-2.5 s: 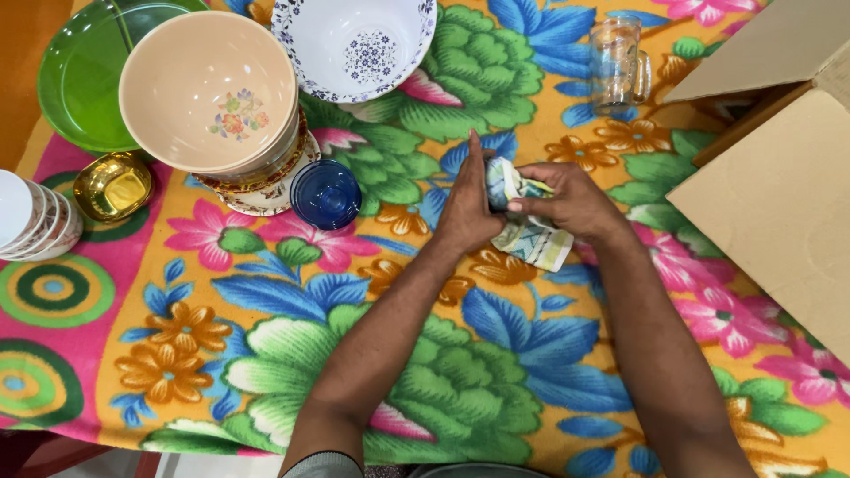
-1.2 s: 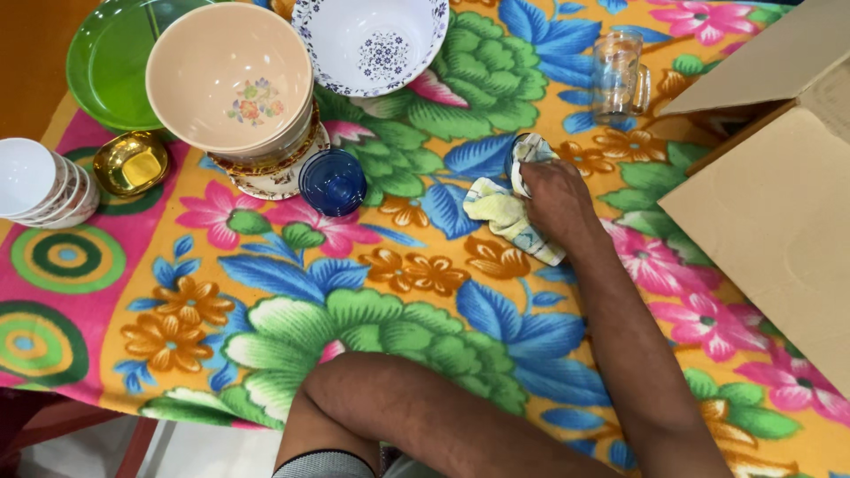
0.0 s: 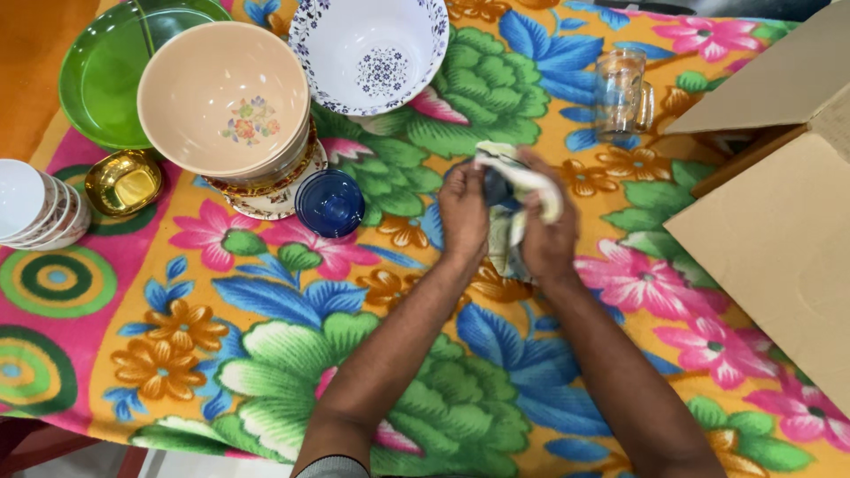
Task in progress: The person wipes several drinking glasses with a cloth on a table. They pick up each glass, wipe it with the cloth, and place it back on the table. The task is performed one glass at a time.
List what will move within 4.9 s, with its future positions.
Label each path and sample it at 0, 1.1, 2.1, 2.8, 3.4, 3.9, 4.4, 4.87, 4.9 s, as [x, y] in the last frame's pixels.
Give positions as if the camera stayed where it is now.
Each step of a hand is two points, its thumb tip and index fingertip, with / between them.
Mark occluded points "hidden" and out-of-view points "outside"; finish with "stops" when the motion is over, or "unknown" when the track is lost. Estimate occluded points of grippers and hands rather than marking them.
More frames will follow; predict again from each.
yellow, white and teal cloth: [518, 199] [558, 222] [536, 252] [540, 237] [537, 220] [554, 162] [632, 144] [555, 139] [562, 137]
small blue glass bowl: [497, 189] [559, 167] [558, 90] [558, 83] stops
small blue glass bowl: [329, 202] [329, 202] [329, 202] [351, 171] [340, 174] [509, 139] [493, 141] [516, 127] [520, 126]
left hand: [481, 164]/[492, 167] [528, 212]/[549, 197] [545, 127]/[560, 98] [413, 180]/[384, 153] [379, 166]/[369, 137] [483, 152]/[483, 124] [478, 150]/[478, 127] [512, 151]/[507, 123] [516, 152]/[511, 124]
right hand: [533, 191]/[524, 157] [578, 165]/[578, 147] [545, 167]/[568, 124] [526, 237]/[525, 180] [548, 212]/[551, 194] [579, 128]/[572, 114] [643, 144]/[652, 97] [532, 157]/[554, 133] [556, 151]/[571, 126]

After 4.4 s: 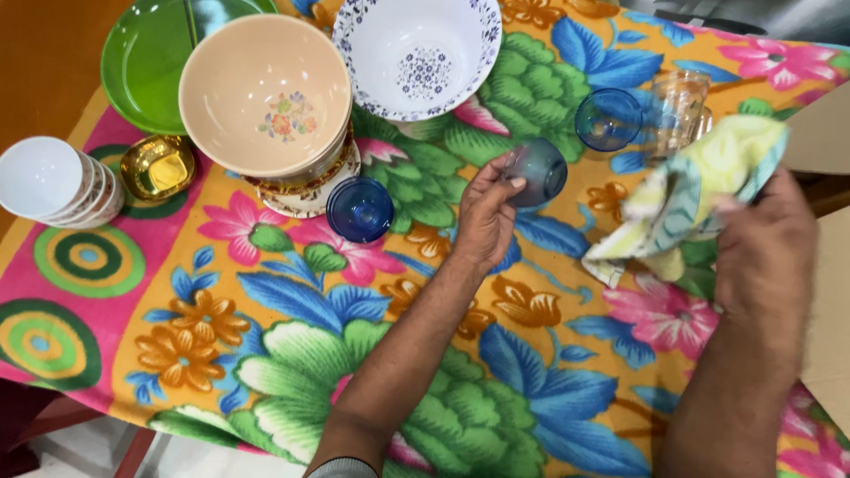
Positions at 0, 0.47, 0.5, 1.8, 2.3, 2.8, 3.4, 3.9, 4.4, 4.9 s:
yellow, white and teal cloth: [691, 193] [604, 177] [612, 176] [591, 200] [587, 200] [542, 195] [579, 243] [584, 215] [563, 219] [558, 197]
small blue glass bowl: [535, 173] [563, 163] [568, 163] [562, 192] [582, 178] [584, 219] [571, 211] [558, 209] [542, 200] [549, 220]
left hand: [517, 179]/[519, 154] [554, 185]/[552, 153] [559, 187]/[556, 155] [574, 231]/[584, 206] [561, 190]/[575, 167] [587, 255]/[607, 241] [585, 260]/[578, 166] [561, 243]/[568, 155] [559, 243]/[554, 150] [555, 249]/[552, 169]
right hand: [710, 203]/[728, 151] [579, 199]/[607, 176] [607, 197]/[628, 171] [598, 199]/[620, 154] [591, 201]/[645, 158] [626, 199]/[596, 164] [585, 189]/[584, 193] [604, 187]/[592, 171] [570, 230]/[563, 212] [572, 213]/[562, 204]

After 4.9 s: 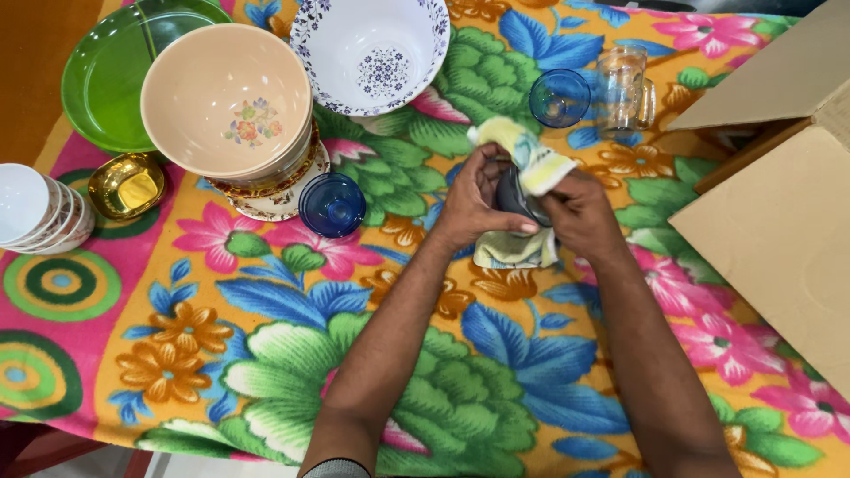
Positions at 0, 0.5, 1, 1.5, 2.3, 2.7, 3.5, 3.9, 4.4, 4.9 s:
yellow, white and teal cloth: [529, 179] [569, 184] [551, 196] [517, 199] [541, 206] [518, 194] [507, 204] [565, 176] [573, 178] [570, 171]
small blue glass bowl: [521, 194] [514, 173] [516, 176] [497, 172] [521, 178] [508, 175] [492, 182] [526, 155] [553, 161] [550, 196]
left hand: [530, 223]/[519, 151] [535, 214]/[516, 139] [528, 210]/[520, 139] [499, 168]/[510, 153] [536, 212]/[519, 137] [532, 202]/[509, 143] [484, 153]/[502, 161] [499, 156]/[507, 166] [547, 193]/[556, 177] [549, 207]/[564, 183]
right hand: [542, 190]/[532, 183] [585, 160]/[579, 136] [556, 200]/[550, 181] [508, 214]/[510, 190] [551, 184]/[549, 179] [532, 184]/[520, 171] [487, 234]/[497, 203] [578, 161]/[572, 141] [592, 150]/[586, 133] [587, 158]/[581, 141]

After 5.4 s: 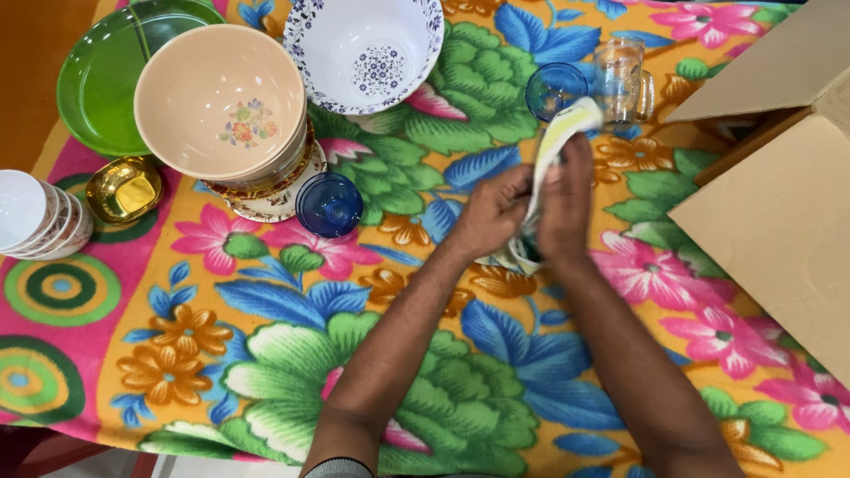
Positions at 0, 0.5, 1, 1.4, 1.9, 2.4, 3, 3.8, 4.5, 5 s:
yellow, white and teal cloth: [551, 162] [537, 166] [541, 171] [560, 180] [547, 180] [538, 209] [543, 214] [558, 234] [560, 208] [548, 183]
small blue glass bowl: [534, 172] [524, 149] [519, 155] [538, 160] [532, 165] [509, 199] [520, 205] [559, 196] [566, 178] [570, 174]
left hand: [530, 195]/[545, 179] [524, 190]/[536, 169] [516, 164]/[533, 158] [555, 198]/[569, 190] [546, 185]/[554, 188] [472, 153]/[494, 180] [465, 159]/[495, 189] [542, 178]/[554, 192] [573, 217]/[586, 185] [517, 186]/[559, 169]
right hand: [558, 166]/[563, 135] [526, 175]/[560, 135] [528, 174]/[552, 134] [569, 183]/[572, 136] [561, 177]/[565, 150] [564, 167]/[541, 178] [560, 178]/[547, 190] [599, 148]/[577, 159] [619, 140]/[577, 137] [539, 189]/[577, 137]

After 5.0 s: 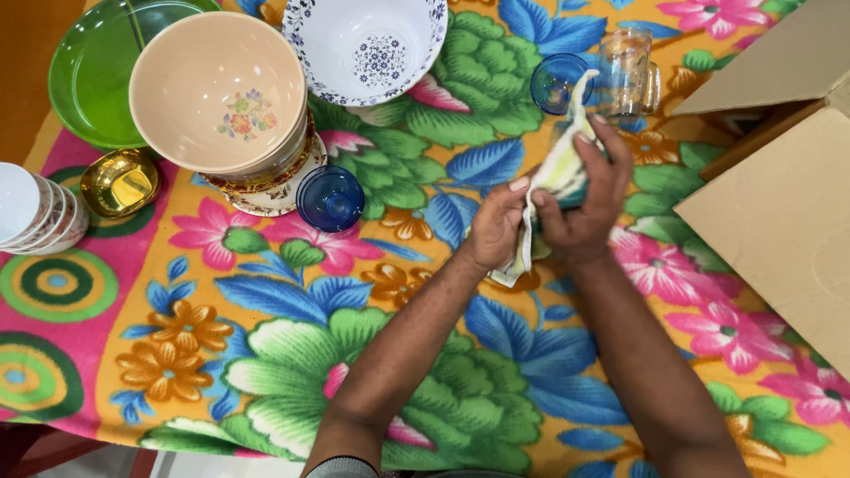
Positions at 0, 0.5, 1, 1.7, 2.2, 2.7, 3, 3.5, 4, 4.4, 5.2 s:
yellow, white and teal cloth: [555, 179] [590, 215] [570, 202] [590, 204] [570, 193] [559, 184] [584, 201] [591, 184] [575, 203] [532, 216] [555, 202]
small blue glass bowl: [576, 170] [580, 166] [570, 178] [586, 180] [581, 178] [575, 176] [572, 175] [570, 168] [553, 178] [519, 151] [550, 168]
left hand: [522, 182]/[564, 165] [581, 255]/[598, 188] [550, 235]/[582, 204] [557, 246]/[593, 204] [563, 255]/[587, 189] [574, 252]/[586, 193] [566, 260]/[586, 196] [568, 196]/[580, 158] [555, 179]/[546, 162] [491, 145]/[526, 145] [565, 203]/[539, 127]
right hand: [546, 185]/[585, 132] [630, 136]/[594, 137] [609, 162]/[584, 138] [626, 158]/[588, 136] [590, 173]/[587, 133] [558, 171]/[571, 141] [624, 144]/[575, 135] [615, 137]/[607, 129] [612, 140]/[594, 147] [535, 184]/[537, 169] [599, 152]/[561, 141]

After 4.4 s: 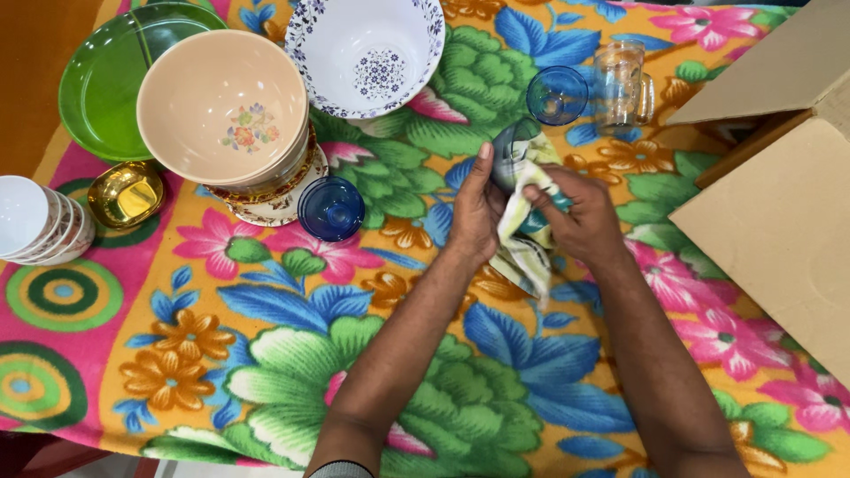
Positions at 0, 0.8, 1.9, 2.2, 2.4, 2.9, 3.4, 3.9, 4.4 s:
yellow, white and teal cloth: [529, 219] [551, 206] [545, 205] [503, 205] [540, 183] [524, 191] [541, 189] [556, 163] [516, 205]
small blue glass bowl: [515, 157] [545, 172] [529, 208] [484, 167] [485, 153] [522, 224] [535, 212] [524, 174] [494, 187]
left hand: [488, 151]/[522, 151] [560, 206]/[533, 133] [513, 160]/[542, 176] [452, 141]/[493, 144] [452, 139]/[484, 141] [512, 180]/[532, 201] [517, 178]/[521, 190] [530, 184]/[515, 140] [468, 156]/[499, 156]
right hand: [531, 188]/[533, 174] [592, 156]/[556, 146] [582, 197]/[572, 141] [520, 204]/[506, 182] [565, 171]/[565, 158] [534, 198]/[521, 159] [541, 182]/[541, 173] [539, 179]/[533, 152] [535, 217]/[542, 201]

